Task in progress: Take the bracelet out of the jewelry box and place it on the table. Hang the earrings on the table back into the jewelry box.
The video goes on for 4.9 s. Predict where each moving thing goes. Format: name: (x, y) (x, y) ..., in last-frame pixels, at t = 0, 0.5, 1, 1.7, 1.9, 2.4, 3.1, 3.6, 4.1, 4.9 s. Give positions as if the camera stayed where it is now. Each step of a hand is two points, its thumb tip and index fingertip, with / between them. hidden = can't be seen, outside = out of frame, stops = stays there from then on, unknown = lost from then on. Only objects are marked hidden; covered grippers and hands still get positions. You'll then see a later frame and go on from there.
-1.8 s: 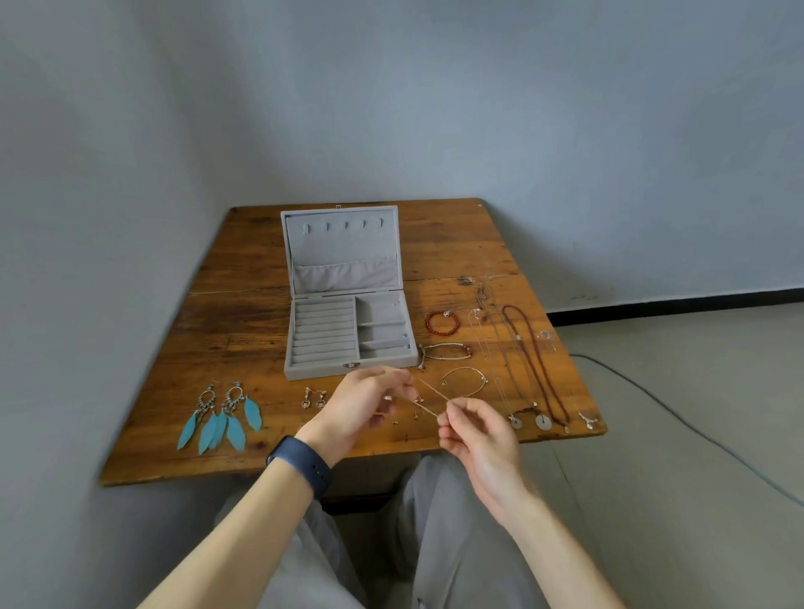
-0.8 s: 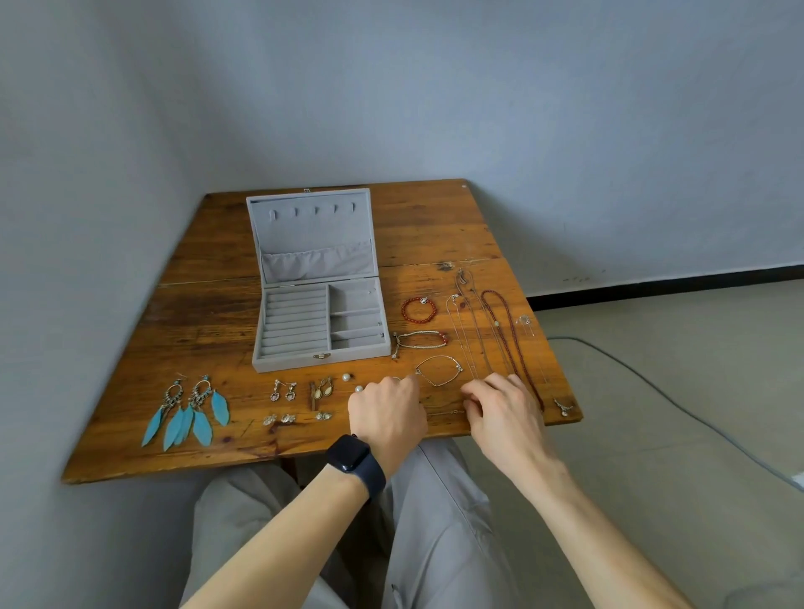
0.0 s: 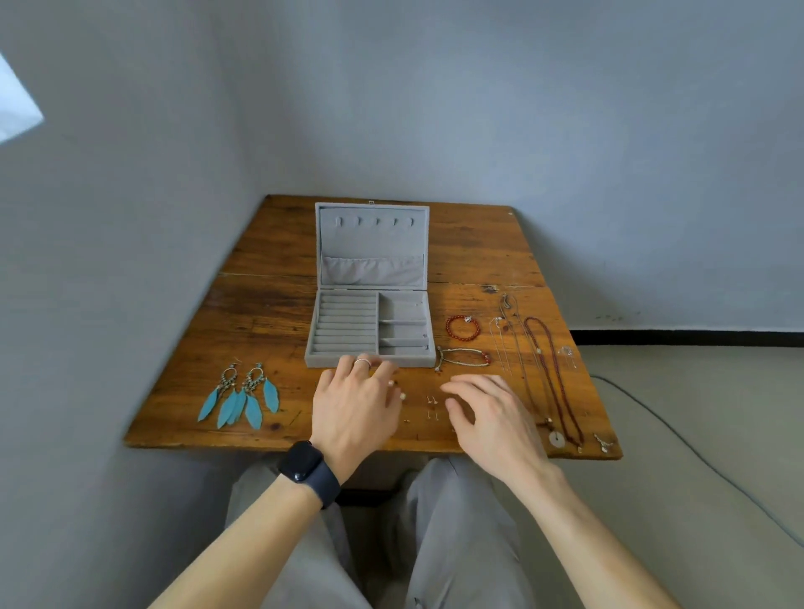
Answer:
turquoise feather earring: (221, 397) (221, 397) (208, 401) (212, 361) (226, 350) (271, 332) (288, 323) (299, 270) (307, 263) hidden
turquoise feather earring: (256, 396) (256, 396) (256, 402) (244, 356) (265, 346) (313, 331) (345, 334) (351, 256) (339, 252) (337, 254)
left hand: (399, 383)/(392, 362) (215, 367)/(212, 346) (235, 356)/(236, 348) (226, 319)/(230, 319) (241, 296)/(252, 301) (294, 272)/(296, 296) (325, 280)/(322, 293) (325, 236)/(294, 221) (324, 241)/(319, 233) (321, 249)/(307, 228)
right hand: (452, 398)/(444, 383) (283, 361)/(278, 344) (243, 355)/(265, 355) (241, 323)/(239, 320) (252, 302)/(251, 302) (315, 291)/(302, 292) (328, 291)/(322, 297) (343, 224)/(342, 230) (338, 217)/(337, 231) (340, 243)/(333, 256)

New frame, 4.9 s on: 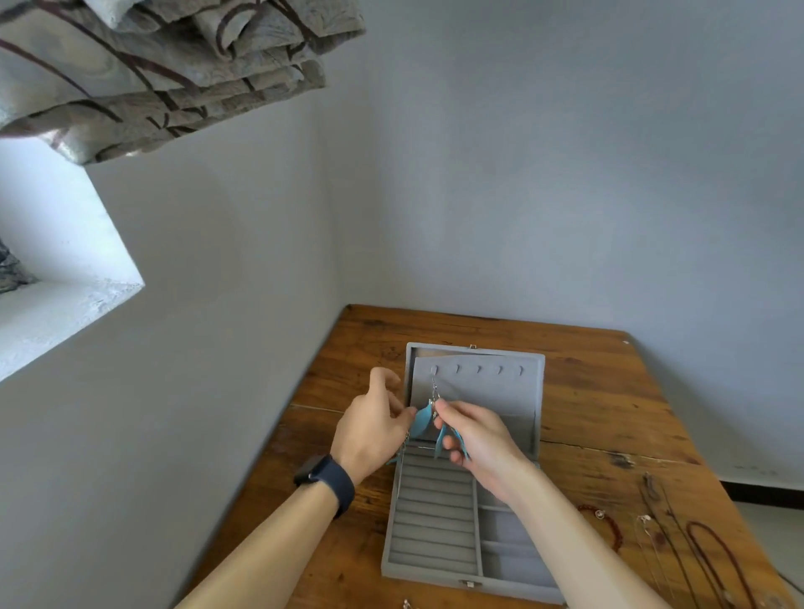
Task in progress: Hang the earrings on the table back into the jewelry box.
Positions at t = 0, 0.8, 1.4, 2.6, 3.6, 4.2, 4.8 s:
turquoise feather earring: hidden hidden hidden (389, 467) (482, 594) outside (538, 582)
turquoise feather earring: (433, 417) (462, 392) (444, 407) (426, 395) stops
left hand: (413, 405)/(399, 379) (422, 419)/(426, 413) (422, 424)/(428, 421) (408, 430)/(409, 422) (474, 505)/(485, 503) (481, 507)/(490, 507) (508, 493)/(508, 493)
right hand: (437, 402)/(427, 417) (473, 385)/(471, 378) (456, 406)/(458, 403) (455, 419)/(440, 416) (491, 558)/(490, 549) (496, 545)/(478, 534) (519, 513)/(514, 498)

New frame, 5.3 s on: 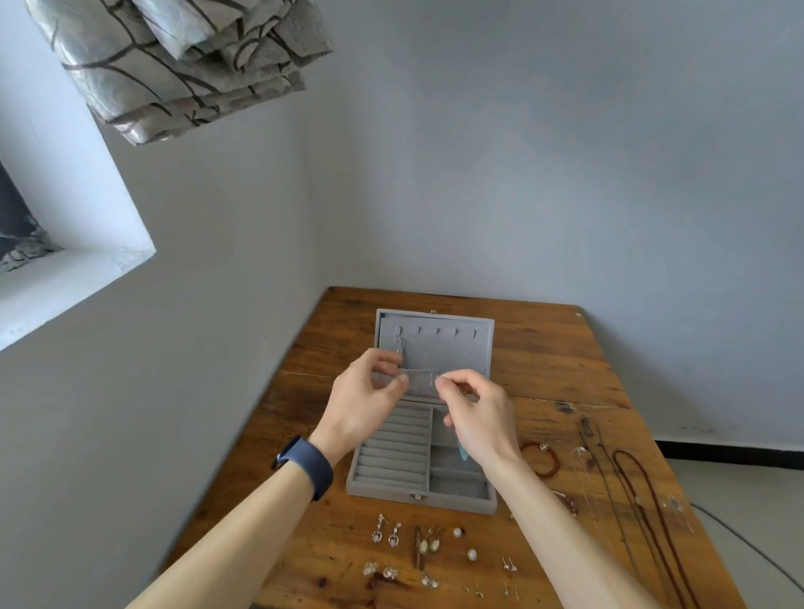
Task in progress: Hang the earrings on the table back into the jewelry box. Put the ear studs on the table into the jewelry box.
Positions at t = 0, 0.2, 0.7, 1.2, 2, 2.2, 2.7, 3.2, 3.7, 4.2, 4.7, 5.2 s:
turquoise feather earring: (461, 447) (418, 347) (396, 347) (395, 345) (396, 355) (409, 362) (419, 350) (412, 356) (398, 352) stops
silver drop earring: (378, 530) (378, 530) (378, 530) (378, 530) (378, 530) (378, 530) (378, 530) (378, 530) (378, 530) (378, 530) (370, 519) (362, 509)
left hand: (405, 371)/(402, 357) (386, 343)/(365, 314) (382, 341)/(372, 312) (378, 342)/(371, 316) (377, 343)/(369, 315) (375, 347)/(368, 322) (384, 363)/(383, 352) (380, 362)/(382, 350) (373, 405)/(364, 378) (357, 464)/(355, 436) (378, 512)/(368, 500) (359, 512)/(362, 512)
right hand: (441, 377)/(436, 382) (426, 343)/(419, 348) (400, 326)/(395, 337) (401, 328)/(395, 336) (396, 339)/(393, 350) (405, 347)/(406, 351) (427, 356)/(419, 346) (414, 359)/(419, 358) (428, 380)/(422, 365) (457, 499)/(442, 480) (418, 526)/(415, 504) (397, 523)/(390, 510)

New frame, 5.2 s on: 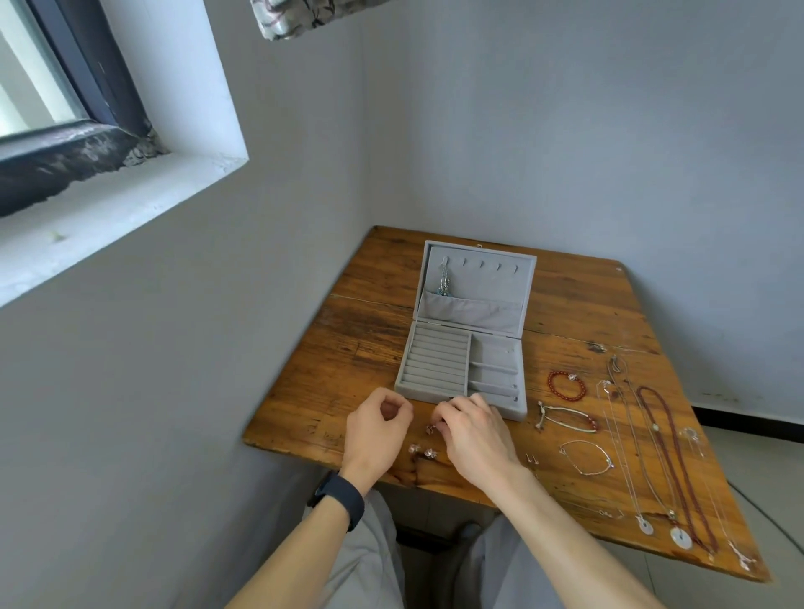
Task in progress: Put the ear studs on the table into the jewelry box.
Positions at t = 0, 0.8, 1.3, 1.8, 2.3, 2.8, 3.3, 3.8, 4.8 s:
silver drop earring: (408, 404) (370, 369) (373, 367) (373, 367) (405, 372) (447, 368) (429, 343) (424, 339) (424, 338)
silver drop earring: (431, 427) (428, 346) (420, 339) stops
left hand: (407, 404)/(410, 404) (366, 364)/(368, 362) (369, 365)/(371, 362) (369, 365)/(371, 362) (403, 375)/(402, 355) (445, 375)/(443, 352) (405, 370)/(395, 347) stops
right hand: (439, 417)/(431, 408) (430, 340)/(423, 338) (420, 327)/(417, 329) (419, 326)/(417, 328) (421, 378)/(417, 369) (455, 372)/(448, 367) (430, 338)/(426, 338) (426, 328)/(424, 330) (447, 341)/(442, 334)

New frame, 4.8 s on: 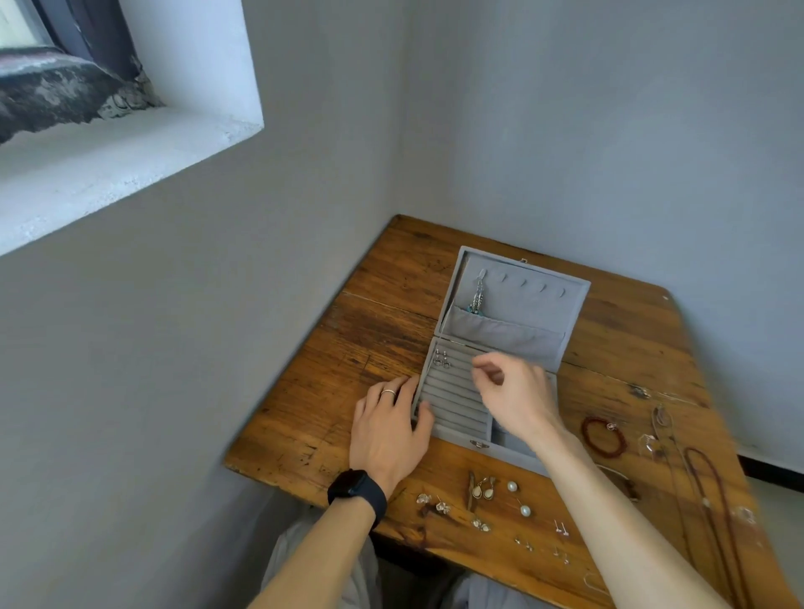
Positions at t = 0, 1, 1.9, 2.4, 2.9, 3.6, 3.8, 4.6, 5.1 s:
gold earring with oval stone: (489, 490) hidden (501, 393) (490, 377) (491, 367) (491, 375) stops
gold earring with oval stone: (477, 488) hidden (414, 408) (414, 407) (415, 407) (468, 378) (486, 385) (487, 373) (490, 372)
left hand: (422, 400)/(414, 374) (495, 471)/(499, 461) (406, 399)/(409, 393) (406, 398)/(409, 392) (408, 399)/(410, 391) (468, 367)/(468, 366) (489, 377)/(491, 376) (489, 362)/(490, 363) (482, 365)/(495, 358)
right hand: (476, 372)/(470, 361) (496, 477)/(493, 462) (505, 384)/(501, 382) (494, 368)/(484, 368) (499, 367)/(488, 361) (543, 421)/(556, 397) (538, 424)/(547, 402) (539, 425)/(545, 406) (539, 424)/(543, 407)

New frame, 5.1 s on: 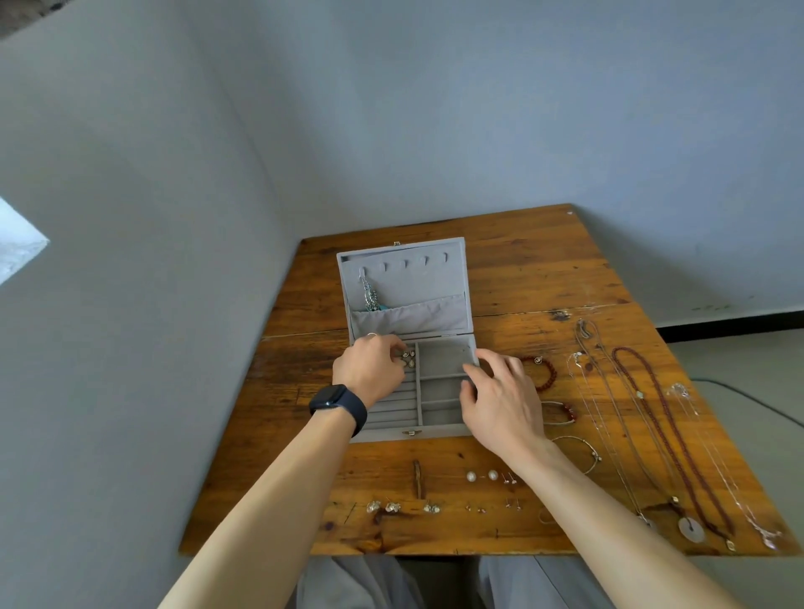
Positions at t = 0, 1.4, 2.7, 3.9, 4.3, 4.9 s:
gold earring with oval stone: (404, 359) (385, 374) hidden hidden hidden hidden
crystal ear stud: (374, 506) (301, 455) (310, 462) (360, 401) (370, 387) (367, 385)
crystal ear stud: (393, 507) (390, 409) (356, 381) stops
left hand: (394, 356)/(407, 343) (300, 458)/(297, 450) (310, 460)/(306, 455) (346, 428)/(335, 404) (341, 436)/(332, 402) (338, 437)/(330, 401)
right hand: (468, 386)/(469, 369) (392, 418)/(384, 409) (353, 381)/(350, 380) (364, 394)/(355, 398) (366, 377)/(365, 380) (359, 380)/(364, 381)

